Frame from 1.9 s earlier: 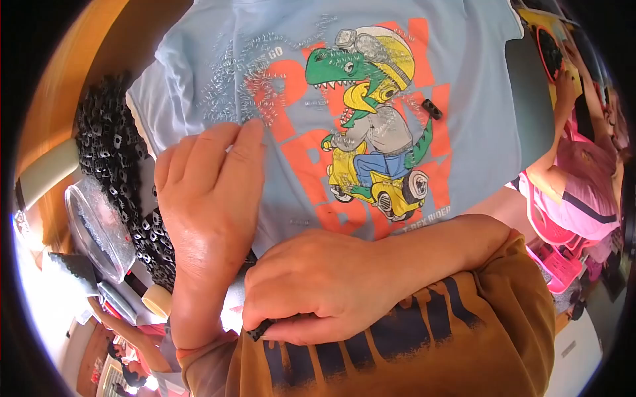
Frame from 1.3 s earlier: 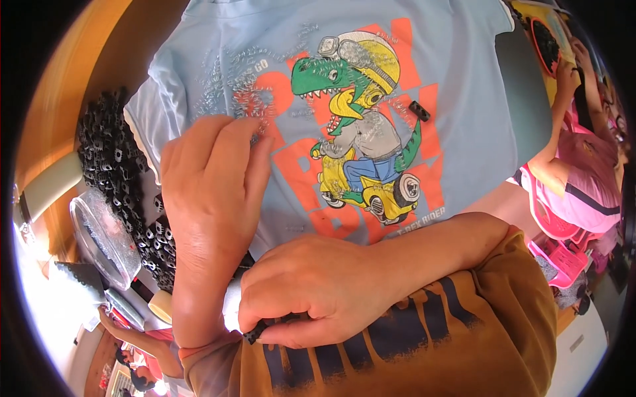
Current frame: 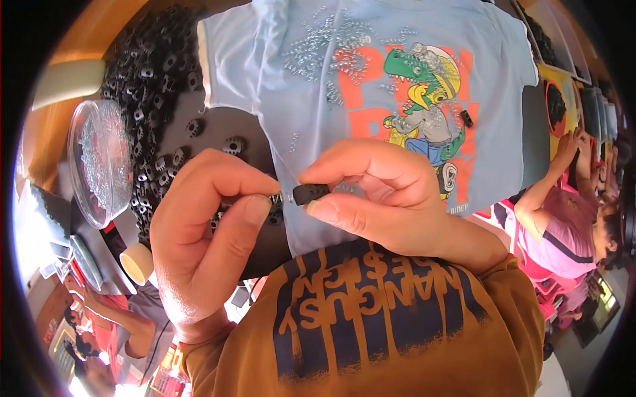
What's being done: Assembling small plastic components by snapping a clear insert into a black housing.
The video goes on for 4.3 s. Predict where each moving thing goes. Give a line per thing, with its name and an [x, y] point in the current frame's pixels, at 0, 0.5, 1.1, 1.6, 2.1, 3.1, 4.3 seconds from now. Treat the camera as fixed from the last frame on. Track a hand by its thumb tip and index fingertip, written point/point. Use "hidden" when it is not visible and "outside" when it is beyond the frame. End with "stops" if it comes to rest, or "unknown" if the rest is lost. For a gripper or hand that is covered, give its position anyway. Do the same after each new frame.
black plastic housing: [310, 194] [313, 203] [321, 211] [326, 212] [326, 203] [313, 191] [309, 197]
small metal spring: [280, 198] [284, 207] [292, 214] [310, 209] [325, 204] [313, 191] [299, 198]
black plastic plunger insert: hidden hidden hidden hidden hidden [173, 122] [283, 202]
left hand: [258, 203]/[262, 191] [264, 212]/[267, 200] [269, 223]/[272, 211] [291, 223]/[292, 209] [179, 146]/[177, 132] [162, 138]/[164, 122] [263, 213]/[269, 194]
right hand: [319, 214]/[300, 184] [317, 217]/[307, 199] [313, 225]/[295, 207] [320, 223]/[301, 203] [315, 218]/[292, 195] [316, 212]/[285, 180] [314, 211]/[299, 189]

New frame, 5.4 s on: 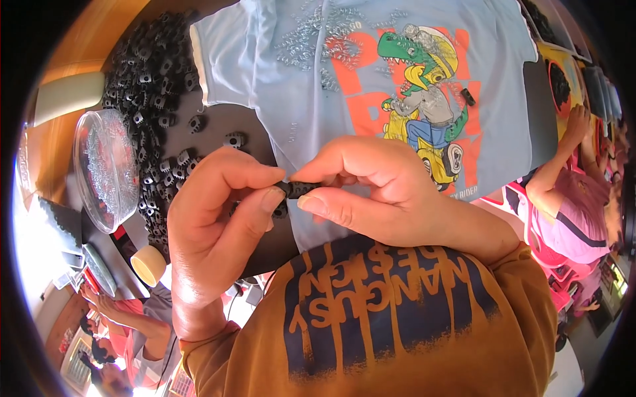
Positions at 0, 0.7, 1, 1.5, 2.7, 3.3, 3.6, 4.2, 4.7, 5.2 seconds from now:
black plastic housing: [304, 189] [300, 165] [303, 162] [307, 162] hidden hidden hidden hidden hidden hidden
black plastic plunger insert: [283, 189] [284, 163] [288, 158] hidden hidden hidden hidden hidden hidden hidden
black plastic housing: hidden hidden hidden hidden hidden [285, 197] [311, 225] [345, 199] [357, 186] [341, 203]
left hand: [271, 197]/[273, 178] [292, 186]/[278, 145] [302, 177]/[272, 120] [311, 176]/[293, 132] [203, 174]/[189, 158] [284, 217]/[266, 182] [284, 238]/[282, 209] [328, 217]/[322, 188] [315, 193]/[310, 173] [322, 101]/[332, 79]
right hand: [312, 206]/[301, 191] [318, 173]/[300, 163] [324, 163]/[303, 160] [320, 163]/[308, 162] [346, 234]/[325, 211] [331, 212]/[311, 162] [321, 248]/[308, 216] [355, 220]/[343, 186] [354, 209]/[347, 176] [335, 216]/[332, 191]

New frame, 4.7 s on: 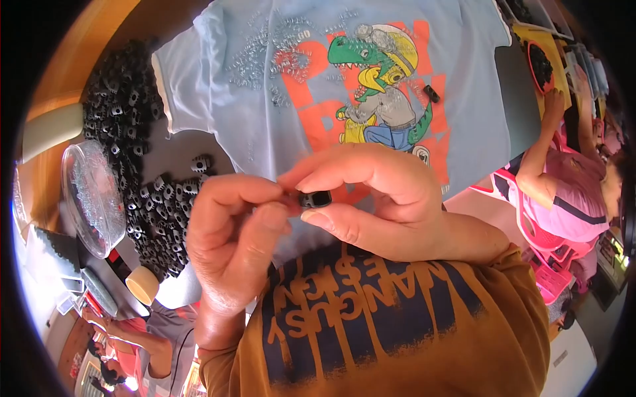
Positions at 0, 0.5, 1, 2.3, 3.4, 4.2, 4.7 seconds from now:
black plastic housing: [315, 199] [305, 216] [304, 223] [301, 224] [300, 228] [319, 213] [357, 165]
left hand: [275, 211]/[267, 191] [279, 114]/[286, 92] [303, 98]/[301, 44] [311, 137]/[291, 51] [298, 104]/[309, 74] [336, 87]/[335, 79] [279, 113]/[290, 94]
right hand: [316, 222]/[301, 192] [302, 229]/[293, 206] [301, 235]/[298, 215] [301, 239]/[302, 218] [301, 241]/[297, 221] [318, 234]/[311, 211] [353, 179]/[334, 147]

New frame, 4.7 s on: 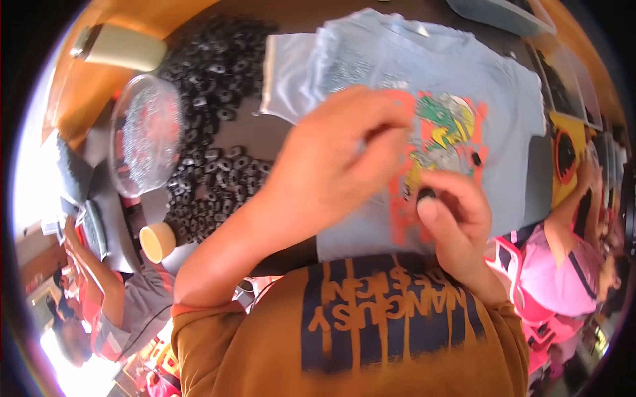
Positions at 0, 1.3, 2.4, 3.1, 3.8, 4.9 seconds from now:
black plastic housing: [426, 196] [431, 204] [413, 213] [386, 240] hidden [367, 229]
small metal spring: hidden [397, 190] [402, 213] hidden hidden [366, 229]
left hand: [391, 140]/[402, 130] [384, 189]/[391, 167] [385, 211]/[399, 198] [361, 247]/[384, 232] [358, 277]/[356, 221] [249, 189]/[245, 168]
right hand: [419, 205]/[416, 178] [406, 202]/[410, 194] [393, 237]/[412, 203] [372, 259]/[382, 232] [356, 259]/[360, 234] [361, 243]/[362, 221]

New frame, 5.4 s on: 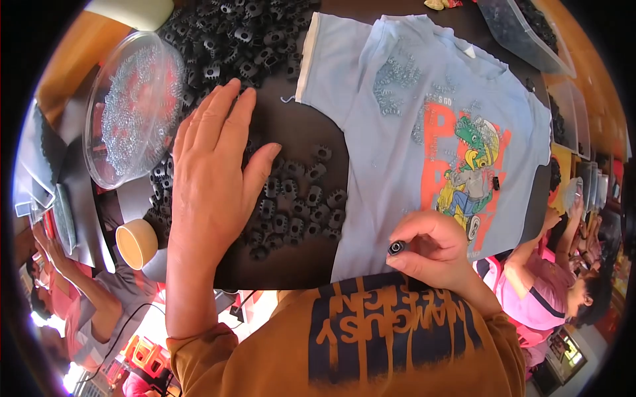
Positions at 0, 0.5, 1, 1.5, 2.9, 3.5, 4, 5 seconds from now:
black plastic housing: [396, 247] [395, 248] [396, 251] [392, 252] [419, 231] [411, 238] [408, 237] [413, 229]
small metal spring: [396, 247] [393, 248] [394, 251] [390, 253] [417, 230] hidden hidden hidden
black plastic plunger insert: hidden hidden hidden hidden [355, 172] [406, 240] [395, 235] [407, 228]
left hand: [261, 148]/[248, 101] [288, 141]/[282, 88] [379, 132]/[384, 81] [288, 128]/[300, 94] [338, 176]/[352, 163] [391, 255]/[405, 231] [380, 244]/[394, 220] [377, 244]/[417, 213]
right hand: [388, 263]/[394, 241] [387, 264]/[391, 241] [386, 265]/[392, 243] [385, 268]/[389, 246] [411, 247]/[420, 225] [404, 253]/[410, 236] [399, 253]/[407, 237] [410, 247]/[414, 233]

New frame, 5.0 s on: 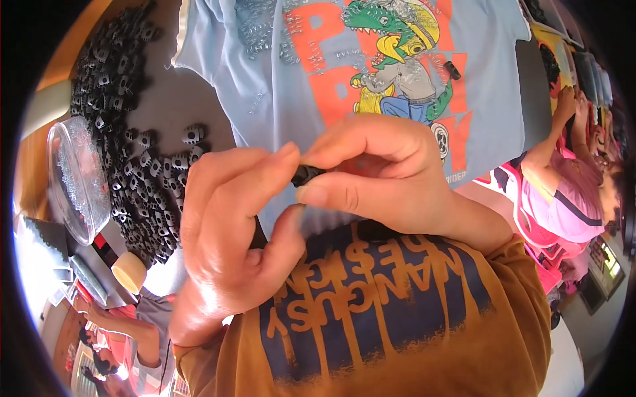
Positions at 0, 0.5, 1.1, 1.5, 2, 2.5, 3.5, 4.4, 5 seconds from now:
black plastic housing: [309, 175] [325, 171] [326, 170] hidden hidden hidden hidden hidden hidden
black plastic housing: hidden hidden hidden hidden hidden hidden [286, 200] [284, 224] [284, 221]
left hand: [283, 205]/[289, 157] [307, 183]/[290, 138] [309, 191]/[290, 138] [253, 200]/[237, 172] [145, 129]/[134, 104] [152, 69]/[154, 50] [243, 104]/[250, 73] [268, 85]/[276, 64] [304, 103]/[322, 73]
right hand: [307, 202]/[310, 181] [325, 200]/[324, 173] [330, 192]/[328, 170] unknown

